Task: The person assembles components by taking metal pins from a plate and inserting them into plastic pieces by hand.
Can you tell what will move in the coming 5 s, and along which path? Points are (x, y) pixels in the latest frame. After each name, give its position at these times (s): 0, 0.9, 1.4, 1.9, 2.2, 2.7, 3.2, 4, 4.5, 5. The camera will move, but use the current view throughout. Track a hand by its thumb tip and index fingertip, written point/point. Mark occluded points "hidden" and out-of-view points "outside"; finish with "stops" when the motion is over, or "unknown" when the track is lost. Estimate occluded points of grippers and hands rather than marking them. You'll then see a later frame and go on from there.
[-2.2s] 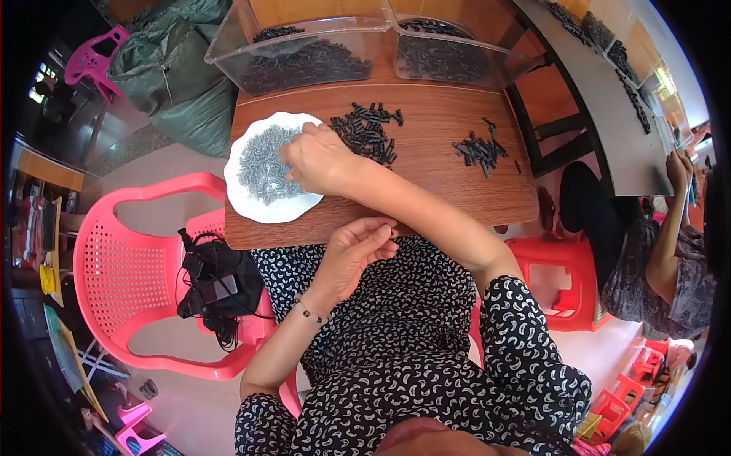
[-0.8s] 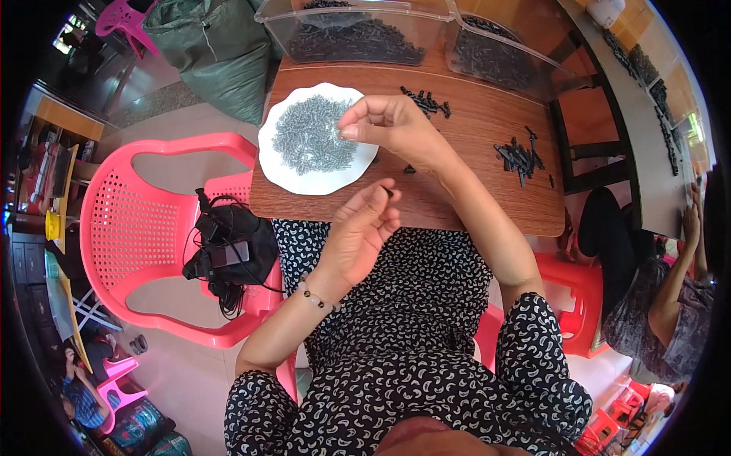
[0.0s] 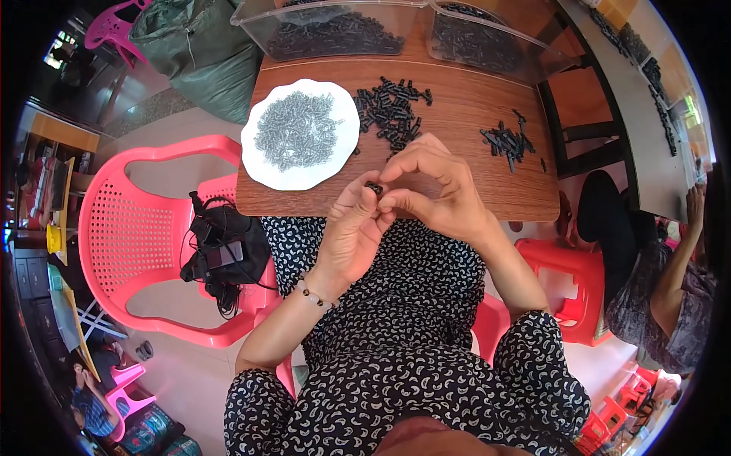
black plastic sleeve: (372, 187) (394, 196) (383, 196) (383, 192) (382, 193) (395, 196) (395, 202) stops
black plastic insert: hidden hidden hidden (431, 131) (424, 140) (411, 207) (407, 212) (408, 213) (411, 210) (413, 210)
left hand: (365, 190)/(374, 173) (385, 199)/(394, 190) (373, 194)/(384, 189) (373, 189)/(389, 183) (374, 191)/(387, 183) (384, 201)/(399, 185) (383, 207)/(399, 194) (390, 208)/(405, 195) (390, 209)/(403, 194) (393, 205)/(405, 190)
right hand: (390, 199)/(393, 180) (434, 153)/(434, 144) (426, 126)/(423, 121) (441, 140)/(442, 129) (435, 148)/(431, 134) (421, 216)/(419, 205) (428, 222)/(423, 217) (435, 229)/(422, 221) (425, 212)/(424, 201) (418, 219)/(421, 205)

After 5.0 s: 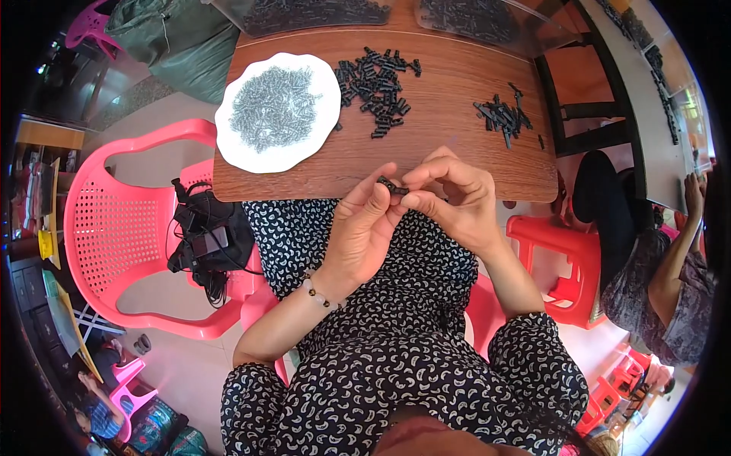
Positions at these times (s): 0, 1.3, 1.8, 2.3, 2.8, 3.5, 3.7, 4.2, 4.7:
black plastic sleeve: (387, 184) (385, 195) (385, 198) (390, 201) (393, 204) (396, 209) (397, 210) (390, 189) (397, 171)
black plastic insert: (401, 190) (396, 206) (396, 208) (401, 211) (404, 213) (404, 217) (404, 216) (398, 198) (407, 178)
left hand: (379, 185)/(392, 168) (384, 203)/(398, 195) (378, 202)/(397, 198) (381, 207)/(397, 203) (383, 209)/(399, 202) (384, 214)/(402, 206) (386, 213)/(404, 205) (383, 196)/(401, 189) (387, 174)/(404, 162)
right hand: (407, 201)/(409, 185) (400, 215)/(410, 210) (401, 214)/(405, 197) (402, 228)/(388, 189) (405, 228)/(391, 193) (403, 226)/(390, 198) (404, 224)/(391, 199) (399, 217)/(389, 177) (408, 187)/(419, 173)

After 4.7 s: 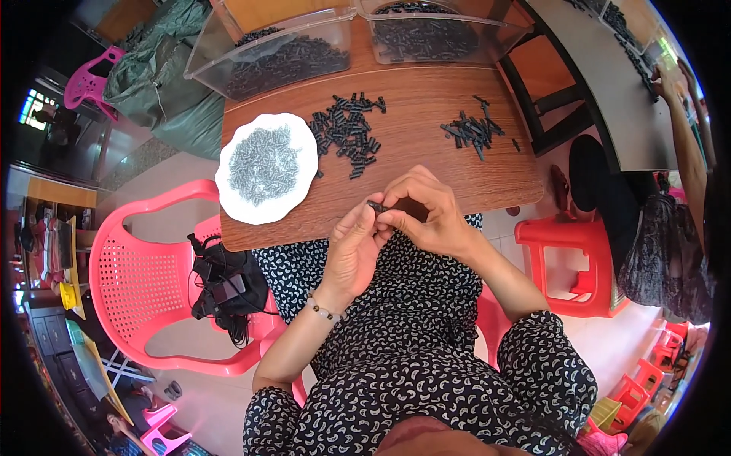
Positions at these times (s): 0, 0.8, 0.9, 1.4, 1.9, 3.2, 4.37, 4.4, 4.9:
black plastic sleeve: hidden hidden hidden hidden (368, 162) (362, 209) (338, 203) (339, 203) (352, 206)
small metal spring: hidden hidden hidden hidden hidden hidden (334, 199) (335, 199) (350, 202)
left hand: (365, 210)/(380, 196) (357, 192)/(367, 200) (359, 193)/(369, 201) (359, 193)/(370, 200) (357, 189)/(362, 175) (351, 206)/(365, 204) (321, 201)/(343, 202) (322, 201)/(343, 202) (334, 201)/(356, 208)
right hand: (385, 217)/(392, 203) outside (435, 2)/outside (392, 146)/(388, 139) (383, 165)/(380, 155) (301, 173)/(298, 168) (342, 201)/(333, 198) (344, 201)/(335, 197) (363, 207)/(354, 194)

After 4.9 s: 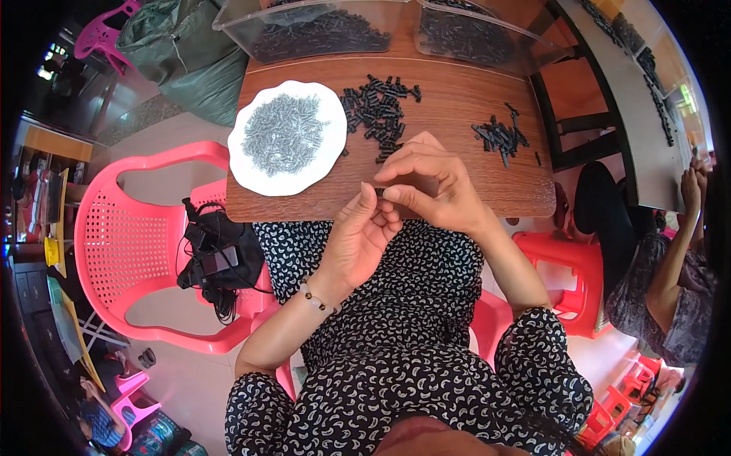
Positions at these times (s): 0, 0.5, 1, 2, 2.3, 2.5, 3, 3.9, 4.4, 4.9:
black plastic sleeve: (378, 192) (393, 189) (388, 186) (376, 185) (380, 188) (377, 186) (379, 182) (392, 199) (394, 209) (394, 215)
black plastic insert: hidden hidden hidden (414, 100) (424, 108) (426, 109) (415, 176) (405, 208) (405, 218) (406, 224)
left hand: (359, 183)/(382, 194) (380, 187)/(399, 193) (376, 184)/(392, 182) (366, 182)/(387, 175) (371, 185)/(388, 173) (369, 185)/(384, 174) (371, 189)/(381, 174) (385, 205)/(398, 196) (391, 217)/(405, 208) (392, 223)/(405, 215)
right hand: (392, 194)/(385, 179) (404, 199)/(413, 191) (427, 114)/(432, 102) (420, 104)/(420, 103) (430, 102)/(418, 102) (436, 107)/(422, 100) (422, 178)/(421, 172) (414, 214)/(412, 208) (412, 226)/(412, 218) (413, 229)/(414, 216)

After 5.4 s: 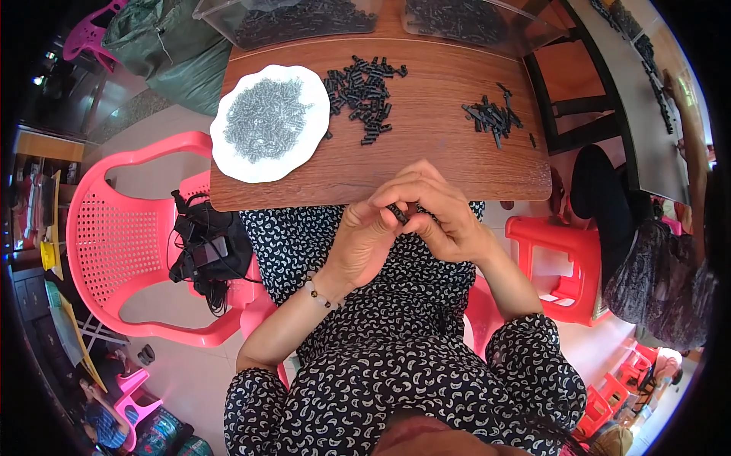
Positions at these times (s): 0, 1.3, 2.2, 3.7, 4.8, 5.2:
black plastic sleeve: (395, 211) (383, 192) (434, 95) hidden hidden hidden
black plastic insert: (403, 219) (394, 197) (445, 100) hidden hidden hidden
black plastic sleeve: hidden hidden hidden (381, 135) (366, 155) (363, 164)
left hand: (384, 218)/(396, 212) (375, 203)/(388, 183) (351, 161)/(367, 170) (364, 156)/(368, 152) (356, 153)/(370, 142) (359, 166)/(370, 149)
right hand: (406, 233)/(382, 197) (403, 208)/(402, 180) (452, 106)/(456, 101) (397, 138)/(396, 128) (382, 163)/(379, 149) (379, 171)/(375, 161)

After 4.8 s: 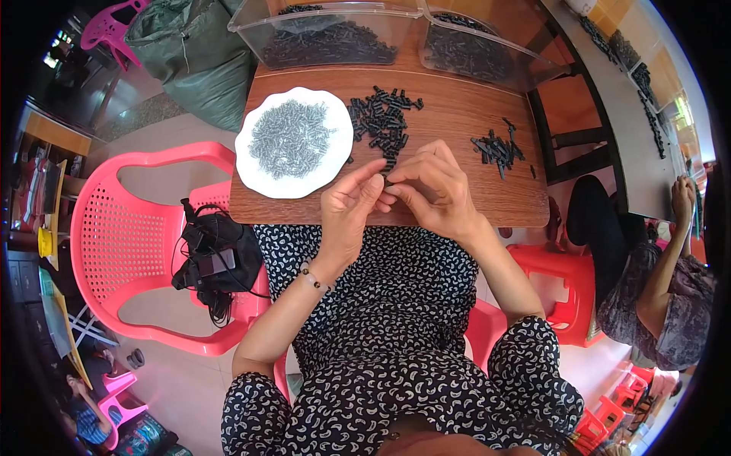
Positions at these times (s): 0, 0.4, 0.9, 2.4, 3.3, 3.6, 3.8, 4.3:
black plastic sleeve: (386, 180) (382, 188) (377, 197) (318, 164) hidden hidden hidden (308, 148)
left hand: (378, 178)/(388, 169) (380, 190)/(388, 175) (368, 192)/(375, 191) (308, 160)/(311, 145) (302, 140)/(306, 134) stops
right hand: (400, 188)/(399, 176) (397, 196)/(395, 187) (348, 114)/(343, 106) (320, 129)/(317, 111) (321, 129)/(323, 116) (319, 133)/(328, 141) (317, 134)/(323, 143) (322, 138)/(323, 130)

